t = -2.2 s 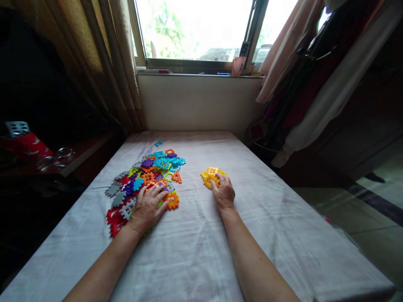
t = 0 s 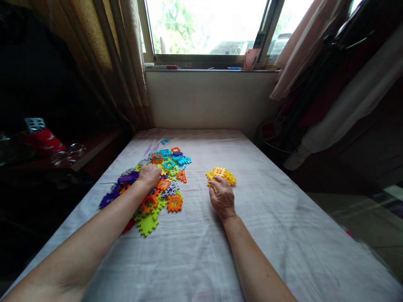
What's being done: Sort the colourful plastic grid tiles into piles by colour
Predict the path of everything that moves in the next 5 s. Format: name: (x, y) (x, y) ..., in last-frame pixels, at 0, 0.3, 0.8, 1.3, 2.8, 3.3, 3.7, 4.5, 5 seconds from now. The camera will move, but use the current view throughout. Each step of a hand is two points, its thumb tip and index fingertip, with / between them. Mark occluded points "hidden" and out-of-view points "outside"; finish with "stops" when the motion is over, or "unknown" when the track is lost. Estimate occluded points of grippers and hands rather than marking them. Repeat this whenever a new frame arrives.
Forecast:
solid yellow tile: hidden (161, 171) (187, 185) (206, 184) (222, 159) hidden hidden hidden hidden
left hand: (160, 175)/(158, 177) (160, 173)/(159, 176) (184, 184)/(182, 186) (191, 190)/(190, 188) unknown
right hand: (212, 186)/(207, 183) (212, 186)/(207, 183) (199, 189)/(198, 183) (212, 182)/(211, 179) (217, 163)/(219, 160) (218, 152)/(222, 147) (169, 147)/(171, 142) (164, 151)/(165, 151) (161, 147)/(163, 150)

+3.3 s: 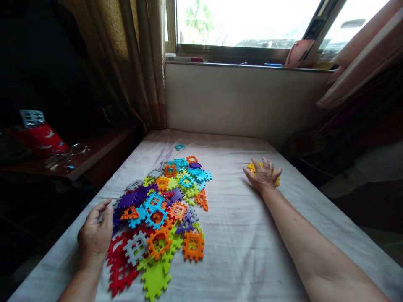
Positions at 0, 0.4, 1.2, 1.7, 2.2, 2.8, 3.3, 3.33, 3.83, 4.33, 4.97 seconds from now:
yellow openwork tile: hidden hidden hidden hidden hidden hidden hidden hidden hidden (178, 180) (255, 169)
left hand: (108, 206)/(109, 201) (113, 205)/(116, 201) (121, 207)/(123, 200) (123, 207)/(125, 201) (132, 208)/(134, 199) (128, 207)/(133, 205) stops
right hand: (246, 167)/(250, 161) (186, 154)/(188, 148) (179, 159)/(179, 158) (175, 152)/(177, 156) (176, 188)/(179, 184) (159, 192)/(166, 193) (173, 191)/(168, 186) (172, 191)/(168, 187) (173, 195)/(169, 189) (184, 180)/(182, 179) (258, 168)/(259, 163)

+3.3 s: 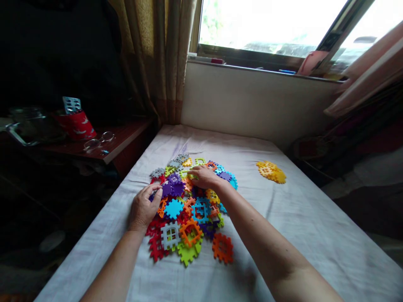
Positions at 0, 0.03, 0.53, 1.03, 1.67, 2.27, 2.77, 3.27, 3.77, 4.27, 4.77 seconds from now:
yellow openwork tile: hidden hidden hidden (197, 171) (265, 167) hidden hidden hidden hidden hidden hidden
yellow toothed tile: (187, 163) (187, 163) (187, 163) (187, 163) (187, 163) (189, 162) (195, 162) (263, 165) hidden hidden hidden
orange window tile: (222, 247) (222, 247) (222, 247) (222, 247) (222, 247) (222, 247) (222, 247) (222, 247) (222, 247) (224, 231) (224, 227)
left hand: (160, 189)/(162, 189) (160, 189)/(162, 189) (160, 190)/(162, 189) (159, 189)/(161, 188) (160, 189)/(160, 187) (159, 189)/(161, 188) (159, 189)/(160, 188) (159, 189)/(159, 187) (155, 187)/(155, 185) (179, 227)/(175, 204) (189, 241)/(188, 219)
right hand: (192, 180)/(186, 175) (191, 180)/(186, 177) (192, 183)/(187, 178) (202, 170)/(200, 170) (268, 166)/(269, 161) (193, 164)/(192, 159) (196, 161)/(197, 164) (269, 163)/(265, 164) (238, 219)/(235, 215) (226, 241)/(229, 228) (203, 226)/(201, 204)

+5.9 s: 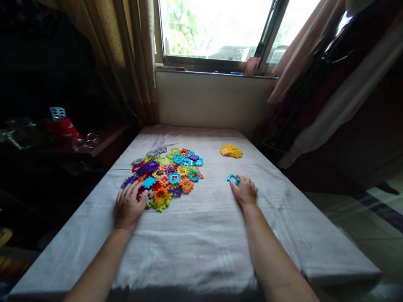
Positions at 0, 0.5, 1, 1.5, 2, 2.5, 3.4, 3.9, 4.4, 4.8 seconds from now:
solid blue tile: (149, 182) (149, 181) (163, 176) (206, 188) (238, 179) (236, 179) (239, 178) hidden hidden hidden
blue window tile: (174, 178) (174, 178) (174, 178) (174, 178) (174, 179) (175, 176) (217, 177) (232, 180) stops
left hand: (144, 191)/(142, 184) (148, 188)/(146, 182) (157, 179)/(158, 179) (201, 189)/(201, 191) (174, 183)/(170, 174) (174, 179)/(172, 178) (204, 185)/(202, 177) (186, 186)/(187, 179) (174, 183)/(176, 176) (173, 180)/(173, 175)
right hand: (233, 181)/(235, 177) (238, 180)/(238, 176) (236, 177)/(234, 175) (208, 186)/(205, 186) (245, 182)/(241, 177) (241, 183)/(237, 177) (221, 177)/(220, 176) (237, 178)/(237, 175) (192, 184)/(192, 174) (200, 179)/(200, 172)

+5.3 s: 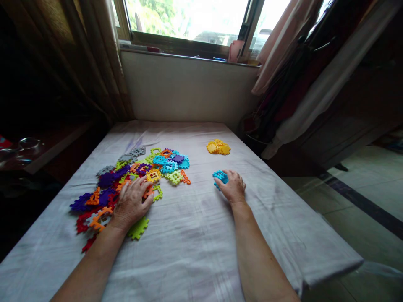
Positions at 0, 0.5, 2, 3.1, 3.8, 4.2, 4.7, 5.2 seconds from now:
blue openwork tile: (169, 168) (169, 168) (217, 171) (216, 172) hidden hidden hidden hidden
blue lattice tile: hidden hidden (171, 165) (169, 165) (219, 170) (216, 171) (216, 171) hidden
solid blue tile: hidden hidden hidden hidden (183, 164) (183, 164) (184, 167) (210, 167)
right hand: (216, 179)/(221, 172) (209, 173)/(218, 164) (218, 171)/(219, 168) (172, 167)/(170, 166) (228, 166)/(226, 165) (219, 164)/(219, 165) (189, 172)/(188, 173) (216, 161)/(214, 162)

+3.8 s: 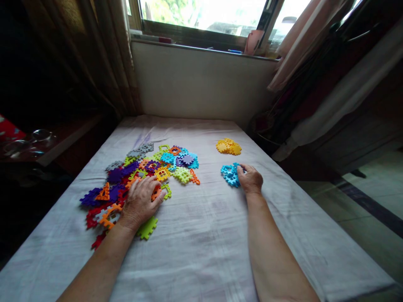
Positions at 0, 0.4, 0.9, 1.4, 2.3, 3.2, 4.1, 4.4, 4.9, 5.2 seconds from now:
solid blue tile: (193, 163) (193, 163) (194, 166) (221, 167) (227, 172) (227, 172) (227, 172) (227, 172) hidden hidden
blue grid tile: (167, 158) (167, 158) (167, 158) (167, 158) (167, 158) (167, 158) (165, 158) (178, 159) (223, 168) hidden
right hand: (239, 167)/(237, 166) (231, 164)/(229, 165) (198, 171)/(196, 172) (227, 161)/(225, 162) (193, 166)/(191, 161) (181, 169)/(183, 169) (164, 162)/(168, 158) (177, 162)/(179, 156) (222, 167)/(225, 165) (213, 165)/(213, 162)

